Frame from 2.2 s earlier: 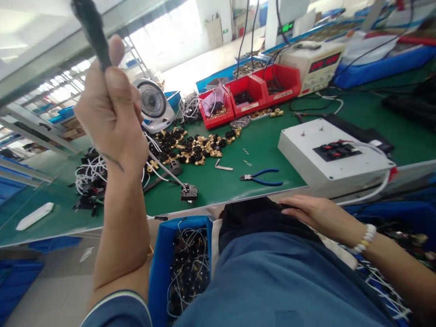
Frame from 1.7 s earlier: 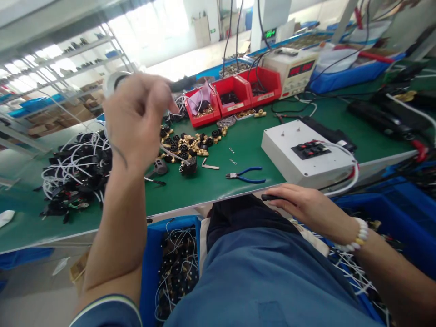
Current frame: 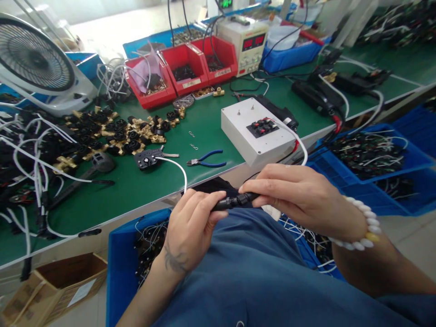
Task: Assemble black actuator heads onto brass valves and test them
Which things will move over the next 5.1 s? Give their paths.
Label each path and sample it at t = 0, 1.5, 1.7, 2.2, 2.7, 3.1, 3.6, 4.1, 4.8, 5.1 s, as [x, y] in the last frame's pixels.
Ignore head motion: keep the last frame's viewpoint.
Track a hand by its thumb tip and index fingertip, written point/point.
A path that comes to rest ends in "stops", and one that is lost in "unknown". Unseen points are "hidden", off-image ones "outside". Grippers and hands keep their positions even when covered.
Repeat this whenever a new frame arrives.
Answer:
black actuator head with white cable: [148, 160] [149, 162] [145, 163] [125, 163] [198, 182] [198, 197] [188, 200] [176, 182] [132, 167] [132, 167]
white test cable with black connector: [247, 198] [272, 171] stops
brass valve with black collar: hidden hidden hidden hidden hidden hidden hidden hidden [127, 154] [188, 185]
left hand: [225, 208]/[226, 196] [155, 164]/[143, 166] [155, 165]/[137, 164] [165, 171]/[122, 161] [180, 204]/[166, 185] [197, 217]/[181, 194] [185, 202]/[185, 200] [160, 159]/[165, 167] [144, 157]/[128, 148] [155, 180]/[157, 157]
right hand: [252, 197]/[239, 192] [244, 108]/[240, 101] [239, 111]/[235, 111] [217, 127]/[204, 108] [241, 156]/[196, 176] [238, 178]/[185, 181] [218, 196]/[180, 193] [186, 168]/[176, 188] [176, 189]/[175, 171] [191, 201]/[182, 171]

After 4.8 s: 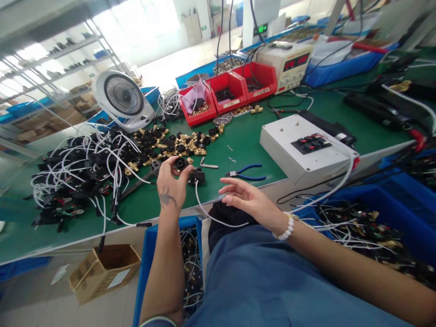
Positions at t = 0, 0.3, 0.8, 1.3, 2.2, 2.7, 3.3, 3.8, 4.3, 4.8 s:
black actuator head with white cable: [196, 177] [196, 177] [198, 177] [205, 179] [222, 185] [210, 193] [211, 195] [221, 207] [227, 212] [229, 213]
brass valve with black collar: [180, 164] [241, 196] [261, 206] [268, 215] [243, 223] [248, 229] [244, 226] [255, 225] hidden hidden
left hand: [192, 167]/[181, 160] [213, 188]/[210, 169] [201, 178]/[190, 170] [205, 170]/[202, 175] [200, 178]/[214, 165] [184, 190]/[203, 175] [189, 194]/[200, 171] [251, 230]/[191, 182] [257, 230]/[197, 183] [258, 233]/[198, 185]
right hand: [222, 199]/[217, 182] [245, 211]/[234, 183] [271, 223]/[253, 190] [279, 234]/[261, 198] [255, 236]/[234, 207] [255, 252]/[244, 213] [255, 240]/[235, 210] stops

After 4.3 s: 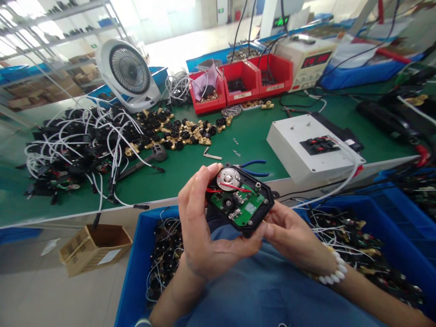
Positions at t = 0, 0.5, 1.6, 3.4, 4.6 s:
black actuator head with white cable: [238, 197] [240, 199] hidden [263, 187] [224, 171]
brass valve with black collar: hidden hidden [250, 215] [285, 221] [235, 183]
right hand: [258, 225]/[240, 201] [260, 227]/[237, 201] [257, 215]/[239, 200] [298, 151]/[254, 161] unknown

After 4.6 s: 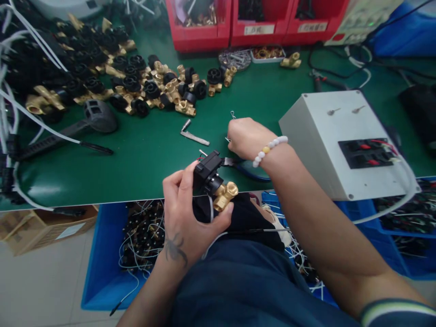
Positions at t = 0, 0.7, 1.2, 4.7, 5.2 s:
blue-handled cutting pliers: [245, 168] [245, 168] hidden [296, 160] [259, 164]
left hand: [224, 201]/[197, 160] [228, 199]/[202, 158] [230, 199]/[203, 158] stops

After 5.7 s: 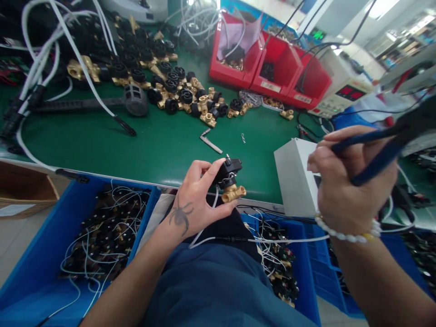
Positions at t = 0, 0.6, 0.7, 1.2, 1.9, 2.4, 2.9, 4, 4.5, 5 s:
blue-handled cutting pliers: [385, 145] [273, 169] [370, 144] [255, 177] [255, 176] [292, 159] [280, 166] [248, 185] [341, 156] [294, 166]
left hand: [230, 198]/[226, 160] [230, 197]/[225, 159] [230, 197]/[226, 159] [230, 197]/[226, 158] [230, 195]/[226, 157] [229, 195]/[224, 157] [230, 195]/[225, 157] [231, 193]/[224, 179] stops
right hand: [298, 160]/[294, 143] [280, 172]/[272, 165] [300, 158]/[295, 149] [273, 175]/[265, 169] [273, 171]/[265, 168] [278, 164]/[274, 159] [273, 167]/[267, 165] [241, 190]/[232, 168] [293, 160]/[287, 154] [281, 165]/[274, 161]

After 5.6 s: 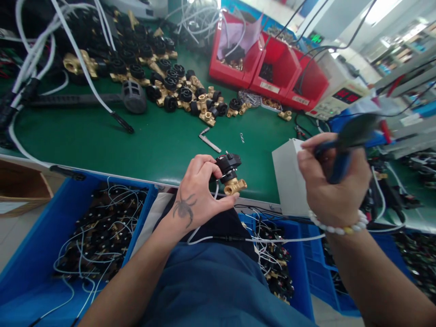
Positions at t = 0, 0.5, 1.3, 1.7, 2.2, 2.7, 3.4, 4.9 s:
black actuator head with white cable: [228, 166] [228, 166] [228, 167] [230, 168] [231, 168] [230, 166] [229, 165] [254, 190]
brass valve with black collar: [234, 185] [234, 186] [235, 188] [236, 188] [237, 188] [235, 187] [234, 185] [256, 229]
blue-handled cutting pliers: [343, 148] [256, 174] [255, 177] [263, 174] [309, 169] [250, 177] [249, 177] [284, 183]
left hand: [229, 191]/[220, 179] [229, 192]/[220, 181] [230, 192]/[221, 182] [230, 192]/[220, 182] [232, 193]/[223, 183] [231, 191]/[221, 182] [230, 190]/[218, 181] [246, 210]/[253, 214]
right hand: [290, 158]/[284, 152] [274, 170]/[268, 164] [270, 173]/[261, 170] [272, 171]/[264, 167] [280, 168]/[274, 162] [269, 176]/[260, 173] [267, 176]/[256, 170] [266, 208]/[257, 173]

